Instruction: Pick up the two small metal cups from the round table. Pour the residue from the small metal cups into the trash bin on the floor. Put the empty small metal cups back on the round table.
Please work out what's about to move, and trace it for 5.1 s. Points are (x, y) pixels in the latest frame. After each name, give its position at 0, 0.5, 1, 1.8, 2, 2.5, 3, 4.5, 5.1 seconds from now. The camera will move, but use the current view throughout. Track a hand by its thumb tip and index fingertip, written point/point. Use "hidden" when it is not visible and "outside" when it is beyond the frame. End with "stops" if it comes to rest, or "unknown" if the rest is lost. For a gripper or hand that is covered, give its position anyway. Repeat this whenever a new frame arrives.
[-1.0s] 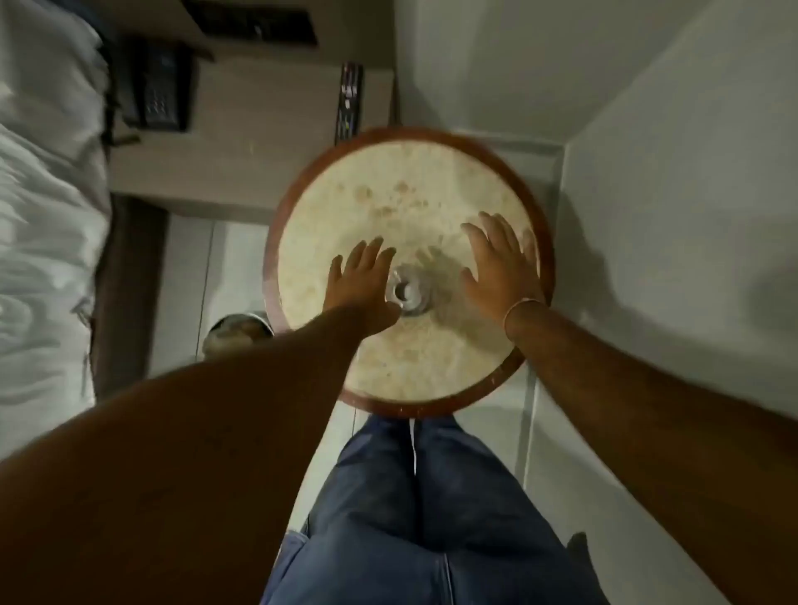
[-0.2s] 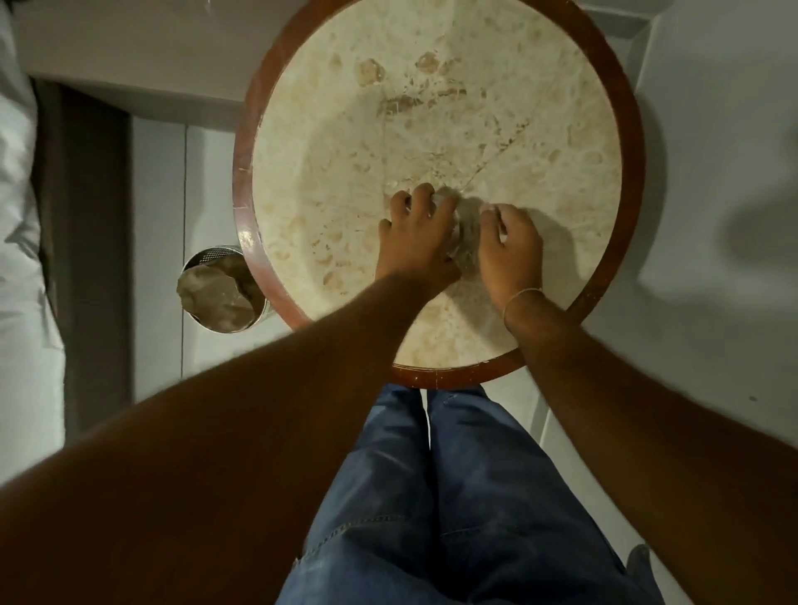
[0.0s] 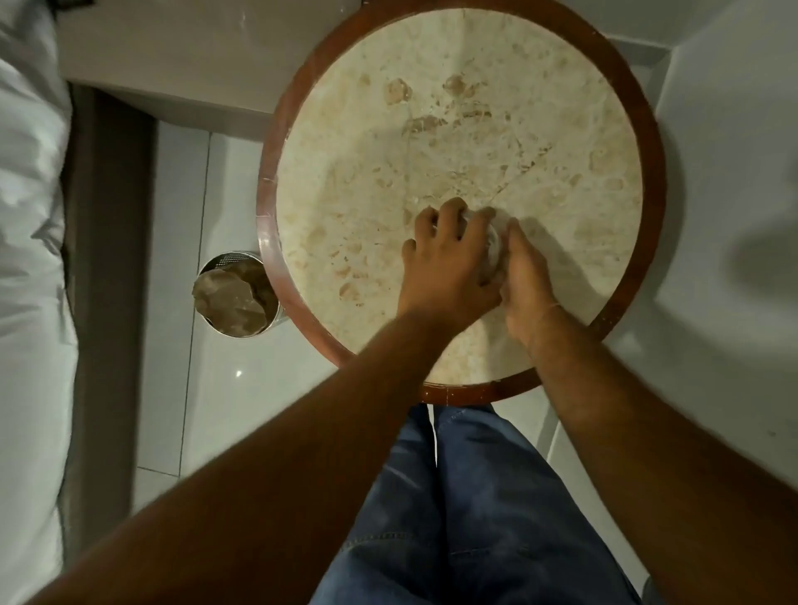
round metal cup-like lid with a hole: (475, 246) (408, 279) (292, 436) (255, 477) (260, 474) (253, 481) (254, 465) (356, 322) (468, 242)
small steel cup: hidden (446, 276) (248, 292) (156, 327) (149, 334) (166, 341) (164, 337) hidden hidden
left hand: (498, 285)/(482, 214) (436, 308)/(399, 238) (333, 439)/(265, 401) (248, 463)/(233, 457) (282, 461)/(221, 465) (276, 463)/(210, 476) (278, 448)/(212, 459) (389, 340)/(333, 266) (501, 271)/(468, 200)
right hand: (505, 223)/(469, 234) (436, 229)/(402, 258) (217, 258)/(232, 277) (146, 353)/(143, 307) (150, 358)/(131, 316) (171, 363)/(149, 324) (164, 357)/(125, 309) (360, 286)/(340, 302) (522, 214)/(494, 233)

